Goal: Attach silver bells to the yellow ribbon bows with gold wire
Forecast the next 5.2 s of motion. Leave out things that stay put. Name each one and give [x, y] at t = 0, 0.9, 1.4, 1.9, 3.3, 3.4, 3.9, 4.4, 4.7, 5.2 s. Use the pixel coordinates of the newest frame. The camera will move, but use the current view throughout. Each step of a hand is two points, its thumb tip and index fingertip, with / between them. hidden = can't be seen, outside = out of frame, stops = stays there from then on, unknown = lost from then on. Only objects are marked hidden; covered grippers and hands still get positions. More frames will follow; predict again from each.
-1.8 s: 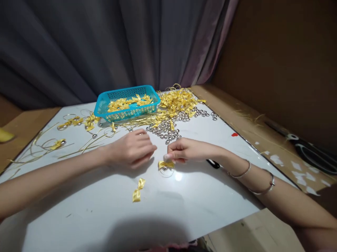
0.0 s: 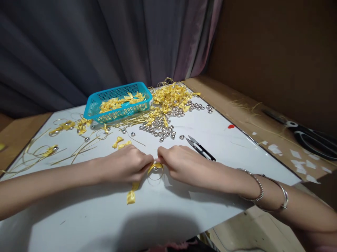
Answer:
yellow ribbon bow with silver bell and gold wire: [155, 167] [155, 179] [150, 186] [150, 177] [153, 166] [151, 164] [151, 163] [151, 166] [151, 165] [148, 160]
left hand: [150, 165]/[144, 170] [147, 177]/[146, 183] [151, 180]/[144, 183] [153, 179]/[143, 178] [152, 163]/[139, 170] [152, 160]/[139, 168] [152, 159]/[143, 168] [153, 163]/[147, 170] [153, 163]/[147, 171] [144, 165]/[137, 170]
right hand: [168, 163]/[162, 162] [158, 174]/[159, 177] [160, 171]/[155, 173] [163, 170]/[160, 174] [156, 159]/[155, 162] [154, 149]/[159, 156] [150, 160]/[153, 156] [154, 162]/[153, 161] [152, 166]/[152, 160] [146, 173]/[153, 169]

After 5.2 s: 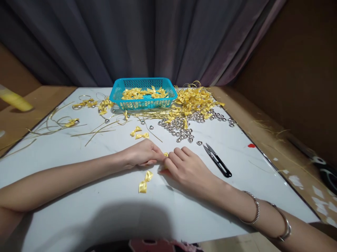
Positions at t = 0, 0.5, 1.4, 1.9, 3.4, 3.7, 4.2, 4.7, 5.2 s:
yellow ribbon bow with silver bell and gold wire: [166, 157] [165, 157] [166, 157] [167, 162] [168, 161] [168, 161] [167, 159] [168, 163] [170, 163]
left hand: [161, 160]/[155, 164] [164, 161]/[159, 165] [160, 161]/[158, 166] [169, 161]/[156, 164] [165, 161]/[166, 165] [165, 159]/[165, 166] [160, 160]/[166, 165] [169, 161]/[163, 166] [171, 168]/[166, 168]
right hand: [162, 168]/[169, 167] [170, 166]/[168, 168] [163, 169]/[164, 170] [171, 160]/[169, 161] [171, 160]/[166, 161] [169, 167]/[165, 163] [172, 161]/[168, 166] [171, 156]/[172, 163] [171, 156]/[171, 162]

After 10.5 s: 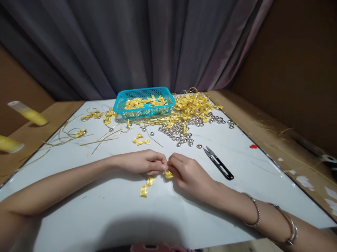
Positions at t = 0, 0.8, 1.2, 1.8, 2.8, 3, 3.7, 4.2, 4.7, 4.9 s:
yellow ribbon bow with silver bell and gold wire: [168, 172] [167, 170] [167, 169] [161, 170] [166, 160] [166, 159] [165, 157] [167, 162] [166, 158] [168, 159]
left hand: [169, 168]/[162, 174] [166, 164]/[162, 171] [165, 163]/[160, 171] [164, 166]/[150, 163] [161, 156]/[164, 157] [161, 155]/[164, 155] [165, 157]/[165, 166] [165, 159]/[164, 167] [167, 158]/[166, 165] [167, 157]/[165, 163]
right hand: [173, 168]/[169, 173] [167, 163]/[169, 172] [175, 167]/[170, 172] [172, 170]/[166, 177] [179, 165]/[169, 165] [177, 159]/[168, 161] [172, 160]/[169, 164] [171, 158]/[171, 163] [169, 155]/[173, 160] [172, 147]/[173, 154]

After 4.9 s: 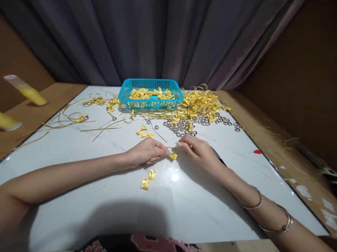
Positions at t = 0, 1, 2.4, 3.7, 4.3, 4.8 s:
right hand: [179, 144]/[178, 150] [176, 156]/[170, 160] [175, 156]/[166, 159] [177, 153]/[172, 157] stops

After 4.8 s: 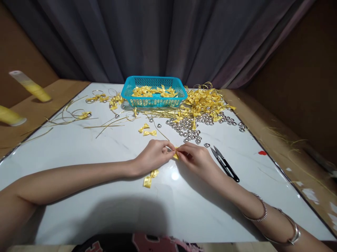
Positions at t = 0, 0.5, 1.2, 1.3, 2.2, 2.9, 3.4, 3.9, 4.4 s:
left hand: [174, 152]/[175, 155] [173, 153]/[176, 155] [172, 152]/[177, 153] [172, 152]/[176, 154] [175, 153]/[172, 167] [174, 154]/[170, 163] [174, 155]/[171, 164] [174, 159]/[170, 167] [172, 162]/[167, 169]
right hand: [181, 152]/[175, 157] [181, 152]/[175, 157] [180, 153]/[176, 158] [180, 153]/[178, 159] [178, 150]/[175, 154] [181, 153]/[173, 150] [183, 151]/[175, 152] [193, 148]/[178, 146] [189, 153]/[179, 160]

